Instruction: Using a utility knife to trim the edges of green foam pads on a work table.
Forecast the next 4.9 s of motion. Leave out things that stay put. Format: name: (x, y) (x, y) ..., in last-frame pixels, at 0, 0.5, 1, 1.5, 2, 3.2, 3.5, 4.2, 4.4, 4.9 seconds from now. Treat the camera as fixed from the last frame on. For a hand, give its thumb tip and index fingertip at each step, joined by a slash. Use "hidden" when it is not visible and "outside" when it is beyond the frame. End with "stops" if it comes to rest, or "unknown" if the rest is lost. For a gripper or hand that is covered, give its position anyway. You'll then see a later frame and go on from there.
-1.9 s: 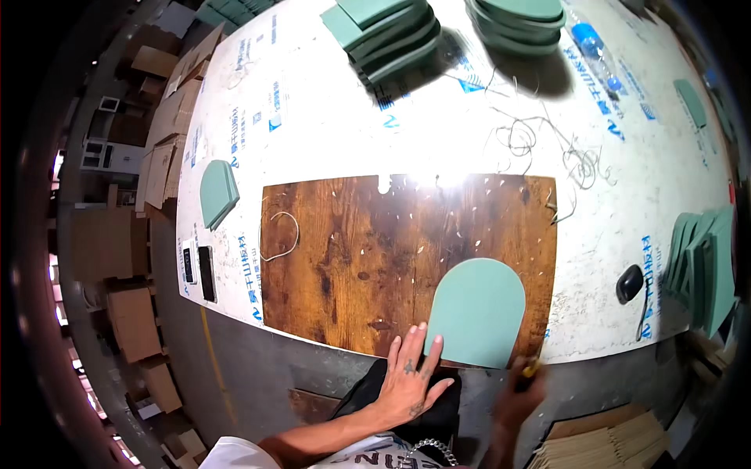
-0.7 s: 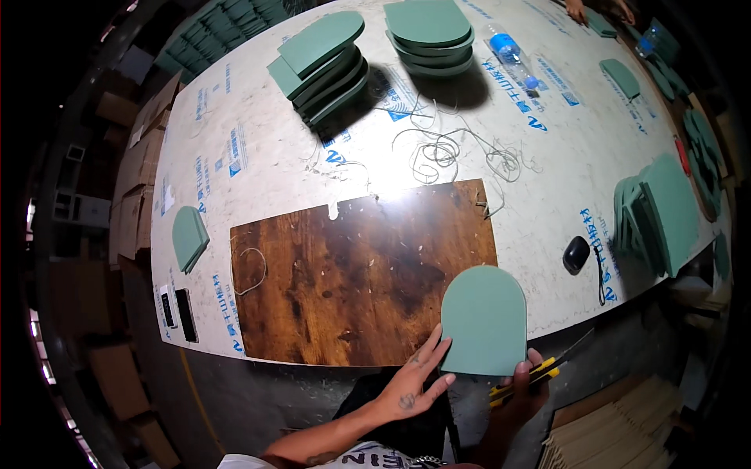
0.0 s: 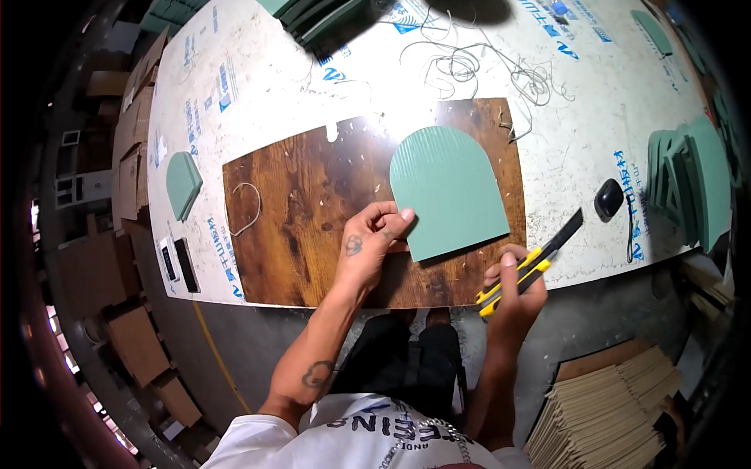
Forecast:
yellow and black utility knife: (528, 266) (555, 265) hidden (695, 207) (620, 26) (549, 298) (550, 327) (489, 340) (469, 319) (471, 316)
green arch-shaped foam pad: (449, 193) (469, 205) (576, 296) (511, 251) (476, 3) outside outside hidden hidden hidden
green arch-shaped foam pad: outside outside outside outside outside outside outside (439, 219) (442, 230) (446, 240)
left hand: (404, 209)/(404, 209) (416, 225)/(425, 223) (451, 400)/(515, 226) (369, 129)/(403, 165) outside outside outside (450, 194)/(444, 161) (446, 193)/(444, 162) (444, 192)/(441, 164)
right hand: (507, 256)/(504, 250) (537, 256)/(534, 235) (676, 429)/(701, 354) (661, 192)/(632, 177) outside (539, 280)/(531, 277) (546, 312)/(538, 307) (474, 353)/(491, 332) (456, 334)/(482, 317) (458, 333)/(480, 323)

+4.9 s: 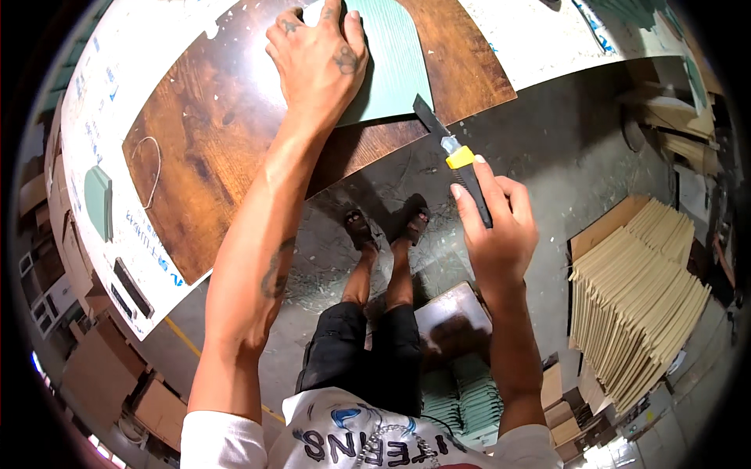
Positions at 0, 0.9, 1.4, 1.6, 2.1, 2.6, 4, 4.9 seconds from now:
yellow and black utility knife: (461, 161) (450, 107) (441, 44) (442, 29) (429, 78) (422, 35) (389, 45) (350, 25)
green arch-shaped foam pad: (378, 61) (375, 65) (369, 57) (369, 51) (341, 55) (338, 58) (309, 87) (303, 96)
left hand: (352, 19)/outside (334, 25)/(325, 14) (342, 31)/(325, 18) (353, 26)/(334, 8) (393, 122)/(305, 28) (393, 123)/(316, 33) (285, 75)/(257, 72) (257, 112)/(227, 121)
right hand: (456, 194)/(476, 162) (455, 137)/(468, 106) (450, 65)/(460, 45) (455, 50)/(464, 28) (431, 111)/(444, 79) (431, 55)/(442, 31) (408, 59)/(400, 30) (387, 29)/(348, 8)

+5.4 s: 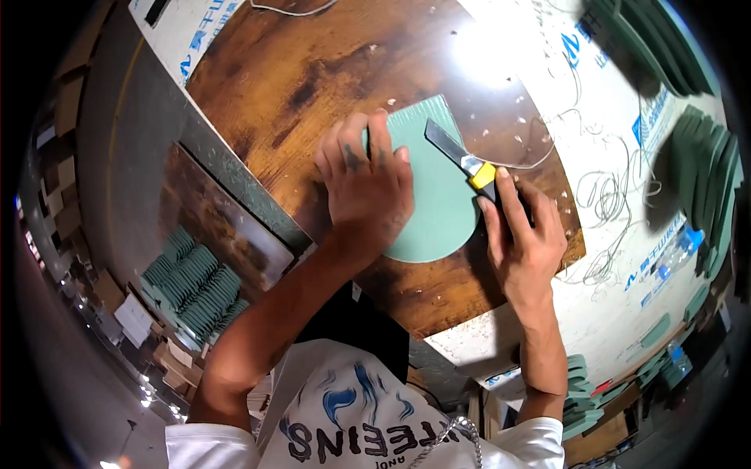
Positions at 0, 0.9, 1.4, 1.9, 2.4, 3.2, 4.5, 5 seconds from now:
yellow and black utility knife: (482, 177) (400, 298) (413, 355) (395, 305) (381, 282) (401, 281) (497, 262) (515, 261)
green arch-shaped foam pad: (417, 178) (401, 226) (385, 281) (472, 188) (468, 206) (459, 212) (472, 200) (468, 204)
left hand: (399, 158)/(381, 115) (415, 223)/(441, 197) (343, 272)/(383, 276) (518, 167)/(548, 134) (514, 192)/(547, 170) (507, 174)/(541, 163) (437, 256)/(477, 159) (426, 256)/(487, 179)
right hand: (487, 203)/(502, 170) (392, 284)/(391, 279) (411, 336)/(400, 333) (380, 313)/(405, 311) (361, 279)/(392, 296) (377, 278)/(413, 293) (477, 272)/(512, 266) (500, 277)/(536, 260)

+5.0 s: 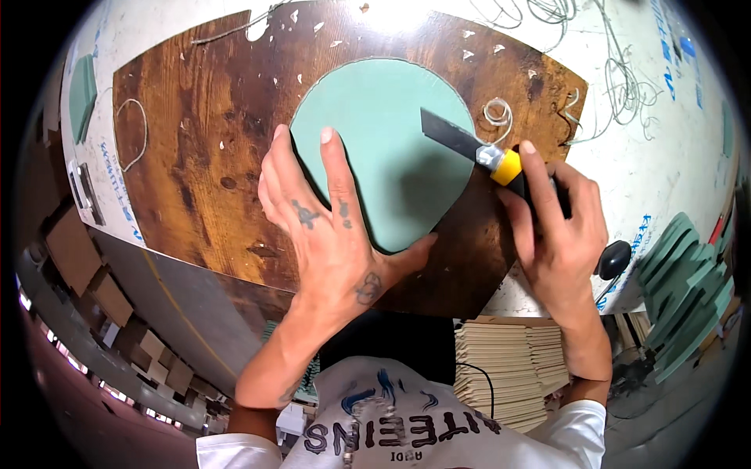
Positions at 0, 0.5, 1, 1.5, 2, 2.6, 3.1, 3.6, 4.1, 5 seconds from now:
yellow and black utility knife: (506, 166) (504, 109) (458, 150) (441, 186) (451, 172) (433, 99) (386, 51) (293, 29) (418, 3) (490, 227)
green arch-shaped foam pad: (381, 155) (338, 153) (277, 169) (256, 122) (256, 107) (227, 105) (230, 118) (229, 127) (267, 138) (144, 262)
left hand: (408, 235)/(338, 121) (398, 248)/(333, 120) (299, 228)/(326, 147) (295, 94)/(221, 90) (278, 108)/(225, 78) (281, 122)/(242, 98) (308, 119)/(271, 129) (310, 117)/(267, 123) (328, 103)/(273, 71) (117, 99)/(196, 61)
right hand: (508, 198)/(526, 146) (513, 136)/(503, 80) (464, 181)/(453, 115) (438, 213)/(453, 162) (448, 201)/(464, 148) (445, 131)/(433, 67) (414, 68)/(373, 22) (313, 40)/(287, 7) (367, 44)/(419, 27) (465, 231)/(479, 224)

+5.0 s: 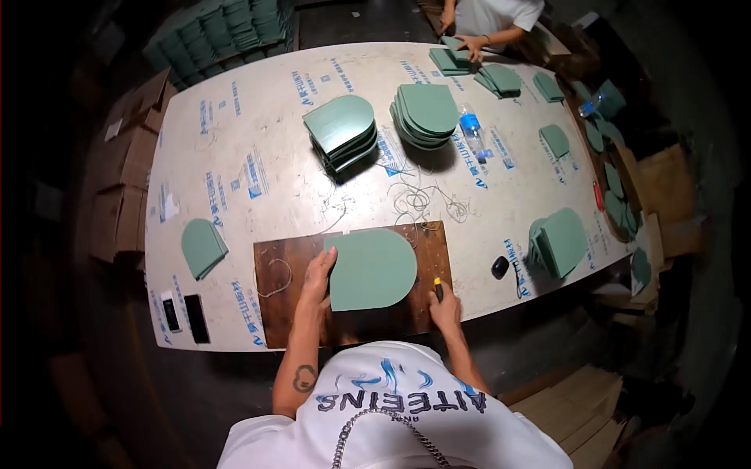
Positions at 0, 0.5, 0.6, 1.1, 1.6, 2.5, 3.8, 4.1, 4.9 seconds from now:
yellow and black utility knife: (438, 285) (465, 170) (470, 153) (455, 137) (463, 256) (415, 372) (428, 349) (430, 351) (442, 333)
green arch-shaped foam pad: (370, 270) (412, 154) (429, 124) (431, 104) (432, 109) (432, 109) hidden hidden hidden
green arch-shaped foam pad: (340, 121) (340, 121) (335, 123) (337, 119) (348, 181) (412, 318) (429, 300) stops
left hand: (335, 248)/(348, 245) (311, 136)/(297, 140) (317, 140)/(295, 147) (311, 140)/(304, 153) (301, 168)/(308, 169) (419, 315)/(429, 300) (441, 276)/(442, 261) (437, 273)/(435, 256) (433, 271)/(436, 257)
right hand: (429, 290)/(435, 288) (447, 170)/(450, 174) (454, 148)/(457, 154) (445, 125)/(439, 135) (452, 246)/(449, 255) (422, 369)/(414, 361) (419, 358)/(435, 346) (419, 360)/(438, 350) (437, 341)/(450, 329)

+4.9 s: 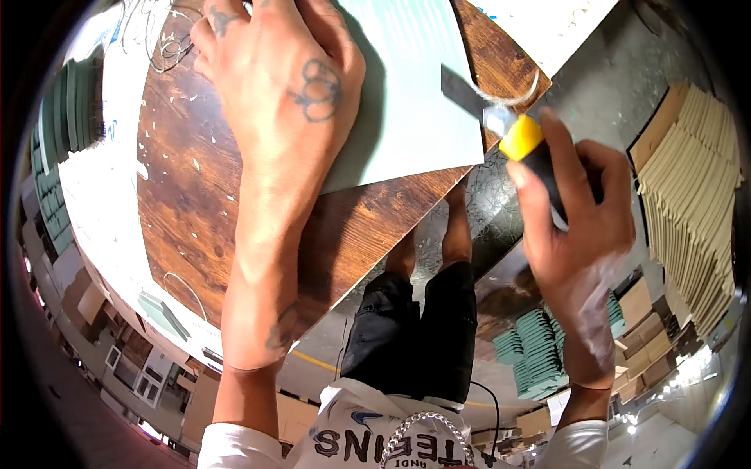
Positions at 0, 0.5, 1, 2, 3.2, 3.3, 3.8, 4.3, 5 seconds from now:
yellow and black utility knife: (521, 138) (481, 32) (488, 49) outside (445, 73) (453, 65) (372, 21) (437, 71) (374, 26)
green arch-shaped foam pad: (393, 88) (382, 69) (358, 69) (323, 90) (300, 126) (302, 120) (299, 122) (300, 134) (286, 132)
left hand: (302, 1)/outside (321, 6)/outside (482, 115)/(282, 57) (428, 169)/(306, 49) (265, 124)/(200, 128) (267, 122)/(202, 127) (271, 130)/(203, 128) (238, 118)/(188, 148) (227, 127)/(195, 148)
right hand: (521, 171)/(537, 117) (493, 65)/(506, 19) (494, 78)/(508, 31) (486, 11)/outside (463, 114)/(463, 53) (477, 102)/(468, 42) (404, 39)/outside (454, 96)/(449, 44) (407, 49)/outside

